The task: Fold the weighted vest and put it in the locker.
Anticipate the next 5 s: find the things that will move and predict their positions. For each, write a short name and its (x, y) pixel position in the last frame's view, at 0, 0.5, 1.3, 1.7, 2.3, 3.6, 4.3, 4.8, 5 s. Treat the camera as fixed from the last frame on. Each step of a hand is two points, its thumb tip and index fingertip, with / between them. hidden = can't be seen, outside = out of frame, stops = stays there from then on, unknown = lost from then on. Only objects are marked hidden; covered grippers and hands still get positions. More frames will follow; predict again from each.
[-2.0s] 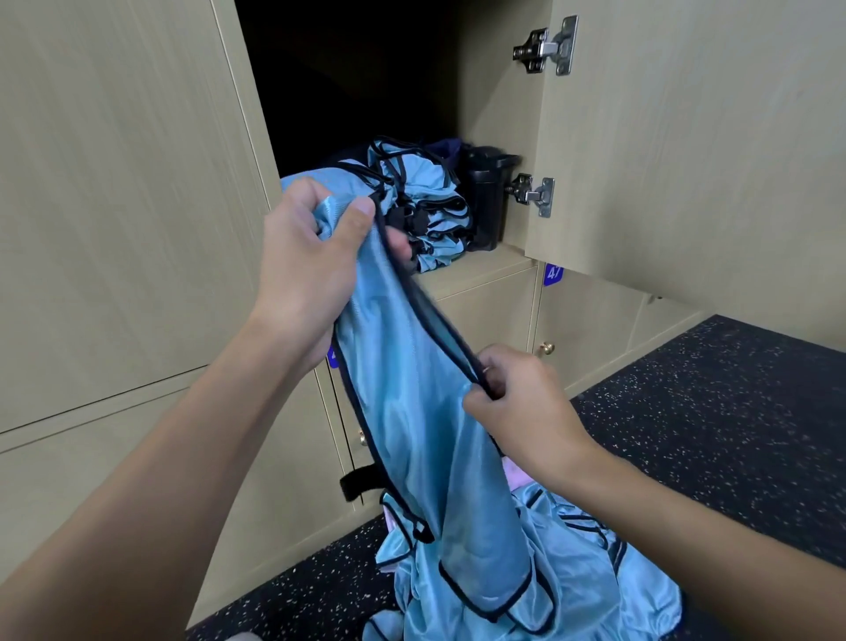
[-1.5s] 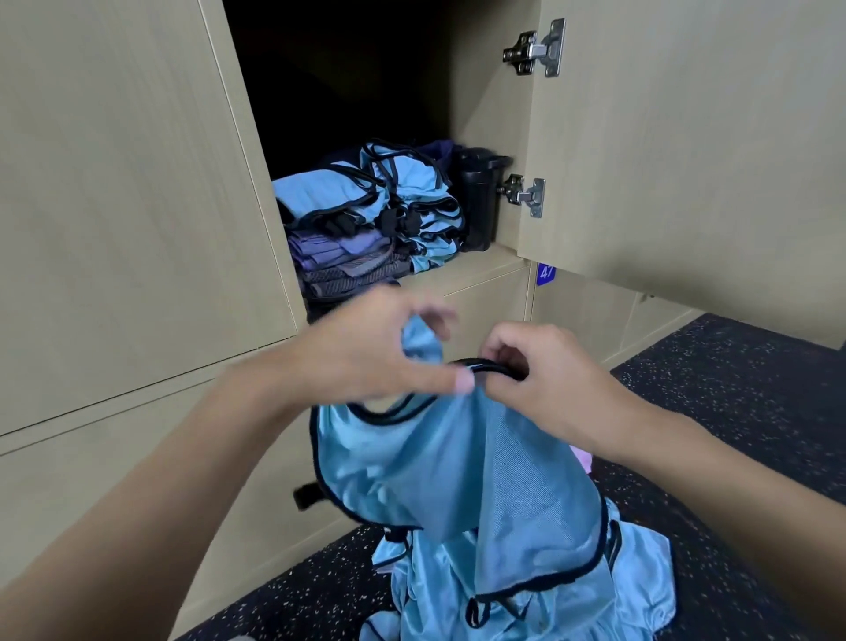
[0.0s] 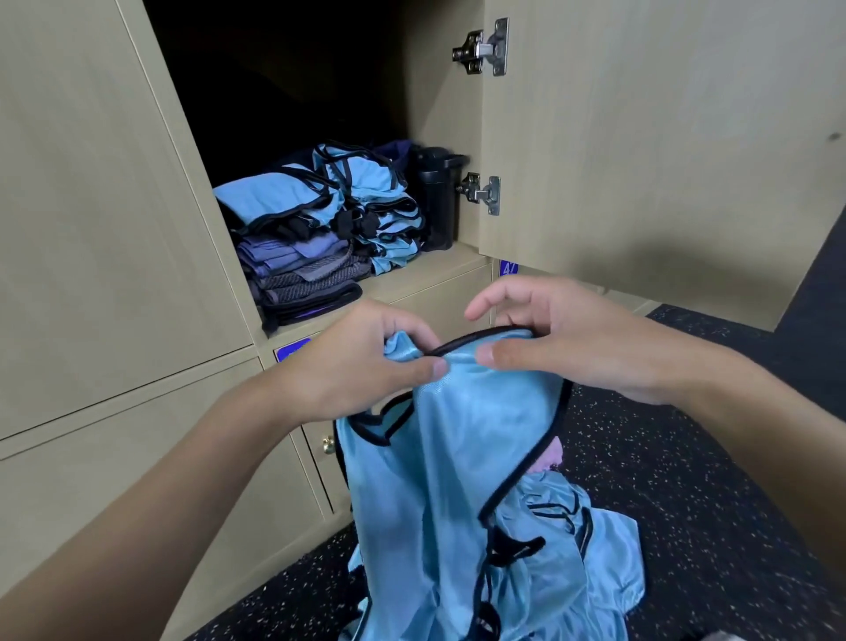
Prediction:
light blue vest with black trim: (436, 476) (426, 464) (417, 476) (424, 452) (481, 348) (455, 394) (459, 382) (474, 412) (483, 414)
left hand: (452, 364)/(441, 370) (451, 346)/(438, 355) (424, 300)/(400, 303) (447, 288)/(444, 293) (471, 255)/(436, 254) (388, 258)/(407, 232) (416, 256)/(362, 199) (436, 293)/(388, 188) (432, 291)/(400, 188)
right hand: (474, 361)/(463, 324) (478, 333)/(464, 299) (463, 332)/(476, 336) (422, 340)/(430, 341) (462, 204)/(472, 218) (476, 266)/(488, 198) (482, 270)/(515, 157) (489, 274)/(499, 178) (470, 310)/(485, 185)

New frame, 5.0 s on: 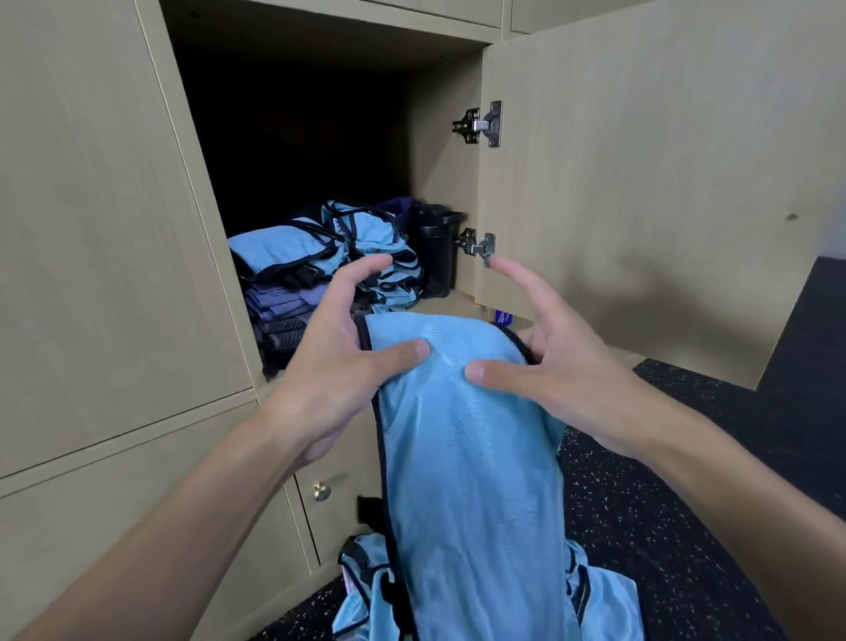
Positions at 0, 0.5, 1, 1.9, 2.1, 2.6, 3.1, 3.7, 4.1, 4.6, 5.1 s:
light blue vest with black trim: (473, 469) (477, 460) (482, 455) (448, 437) (479, 451) (479, 457) (486, 464) (490, 464) (475, 474) (428, 455) (436, 454)
left hand: (428, 348)/(402, 255) (461, 356)/(418, 266) (443, 341)/(392, 247) (404, 304)/(347, 250) (456, 352)/(375, 286) (441, 363)/(363, 284) (433, 349)/(366, 321) (481, 424)/(399, 325) (448, 387)/(372, 314) (369, 324)/(299, 268) (364, 333)/(318, 276)
right hand: (463, 368)/(478, 256) (471, 375)/(491, 255) (496, 340)/(523, 252) (441, 373)/(507, 253) (481, 326)/(558, 232) (467, 355)/(532, 251) (475, 349)/(529, 255) (489, 333)/(552, 251) (479, 340)/(546, 253) (494, 346)/(556, 268) (512, 342)/(546, 287)

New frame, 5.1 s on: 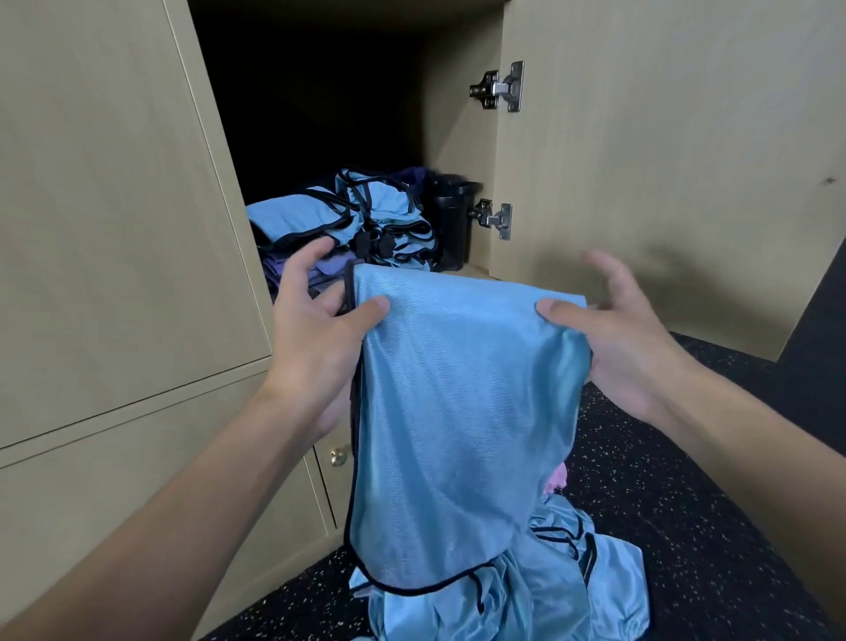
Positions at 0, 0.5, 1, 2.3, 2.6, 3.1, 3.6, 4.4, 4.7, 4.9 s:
light blue vest with black trim: (456, 416) (464, 423) (481, 432) (481, 490) (494, 471) (467, 439) (447, 426) (494, 473) (481, 454) (476, 460)
left hand: (386, 297)/(340, 240) (397, 323)/(397, 292) (395, 342)/(392, 340) (499, 357)/(475, 338) (465, 385)/(456, 315) (442, 362)/(444, 291) (425, 306)/(414, 259) (515, 420)/(497, 289) (482, 397)/(472, 293) (470, 386)/(459, 277)
right hand: (533, 308)/(568, 253) (533, 333)/(530, 302) (543, 319)/(546, 331) (489, 362)/(476, 364) (492, 346)/(483, 313) (459, 383)/(455, 342) (459, 412)/(442, 357) (471, 355)/(485, 286) (469, 347)/(500, 266) (460, 405)/(492, 253)

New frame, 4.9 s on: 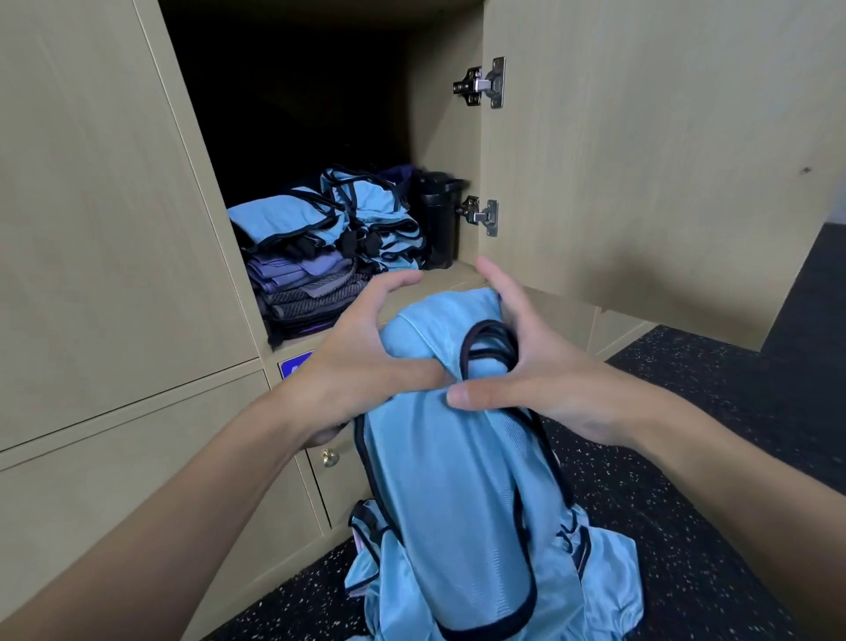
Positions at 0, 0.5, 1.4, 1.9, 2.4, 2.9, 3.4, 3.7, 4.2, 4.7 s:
light blue vest with black trim: (456, 456) (464, 407) (457, 387) (417, 282) (363, 179) (302, 155) (299, 176) (294, 192) (297, 179) (302, 195)
left hand: (450, 382)/(437, 274) (477, 398)/(460, 281) (441, 386)/(450, 322) (417, 307)/(397, 246) (350, 203)/(335, 165) (289, 159)/(264, 145) (307, 192)/(274, 168) (306, 212)/(264, 191) (300, 201)/(258, 172) (383, 279)/(370, 275)
right hand: (438, 402)/(469, 249) (458, 338)/(501, 252) (457, 421)/(454, 264) (439, 269)/(455, 225) (385, 182)/(393, 140) (300, 153)/(307, 124) (307, 204)/(299, 154) (307, 217)/(300, 172) (314, 207)/(310, 153) (395, 297)/(398, 261)

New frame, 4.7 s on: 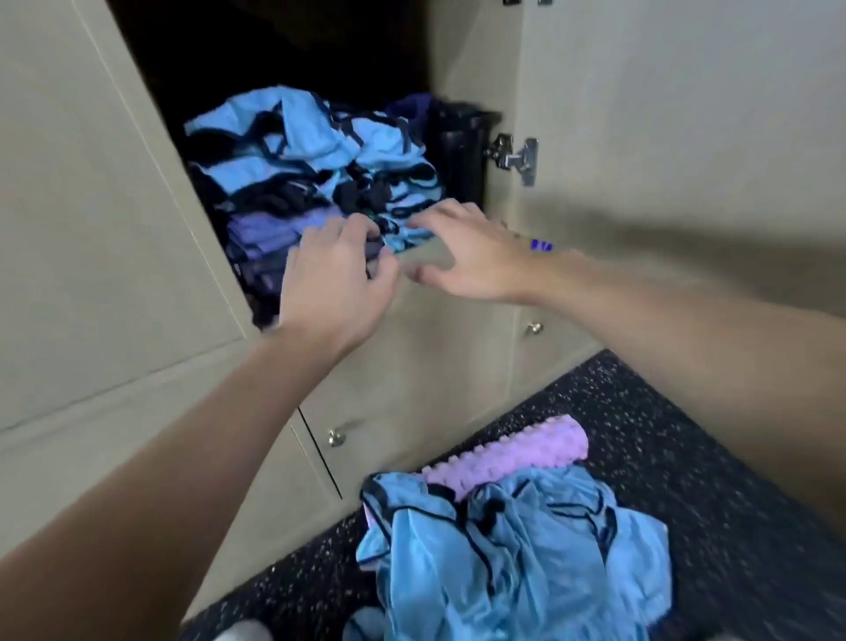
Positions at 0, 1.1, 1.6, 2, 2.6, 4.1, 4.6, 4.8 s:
light blue vest with black trim: (434, 552) (443, 559) (442, 550) (438, 547) (428, 538) (452, 562) (432, 470) (433, 451)
left hand: (387, 246)/(373, 238) (462, 610)/(460, 567) (440, 622)/(438, 568) (413, 619)/(415, 605) (425, 453)/(418, 458) (450, 372)/(445, 334) (416, 274)/(411, 289) (404, 265)/(394, 280)
right hand: (404, 267)/(408, 219) (512, 535)/(498, 531) (493, 564)/(501, 561) (480, 621)/(472, 607) (441, 509)/(458, 480) (455, 335)/(424, 304) (442, 322)/(446, 271) (498, 274)/(477, 267)

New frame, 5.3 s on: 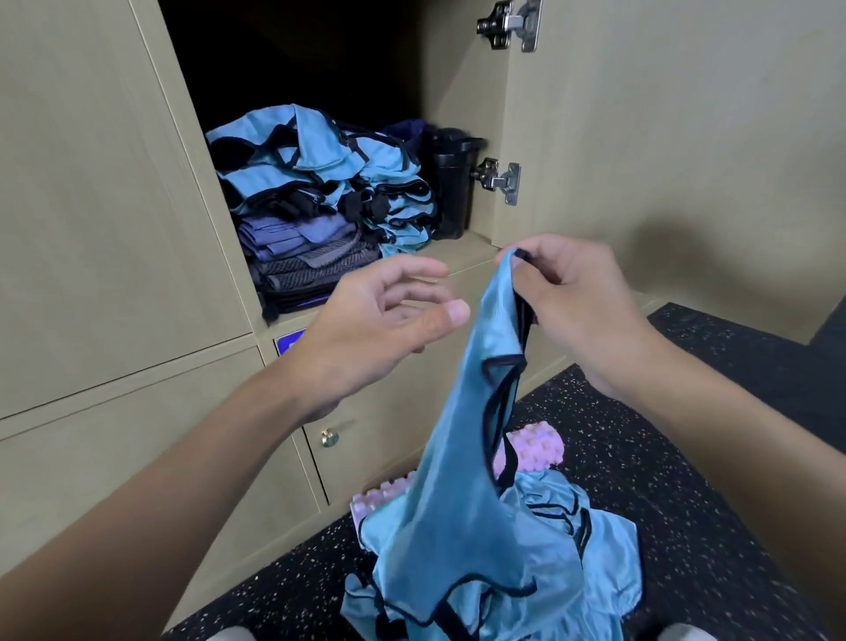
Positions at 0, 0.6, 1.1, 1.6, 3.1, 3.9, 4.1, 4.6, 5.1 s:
light blue vest with black trim: (460, 482) (465, 493) (443, 478) (450, 487) (441, 462) (432, 434) (443, 468) (451, 465) (441, 477)
left hand: (465, 312)/(450, 279) (479, 330)/(474, 342) (429, 275)/(431, 289) (441, 280)/(431, 292) (419, 336)/(416, 348) (364, 280)/(354, 288) (451, 367)/(434, 275) (418, 321)/(418, 329) (465, 382)/(476, 347)
right hand: (512, 265)/(491, 272) (486, 288)/(467, 289) (451, 315)/(458, 304) (441, 301)/(452, 309) (439, 350)/(463, 344) (454, 347)/(478, 345) (450, 345)/(470, 342) (451, 359)/(457, 332) (452, 361)/(449, 322)

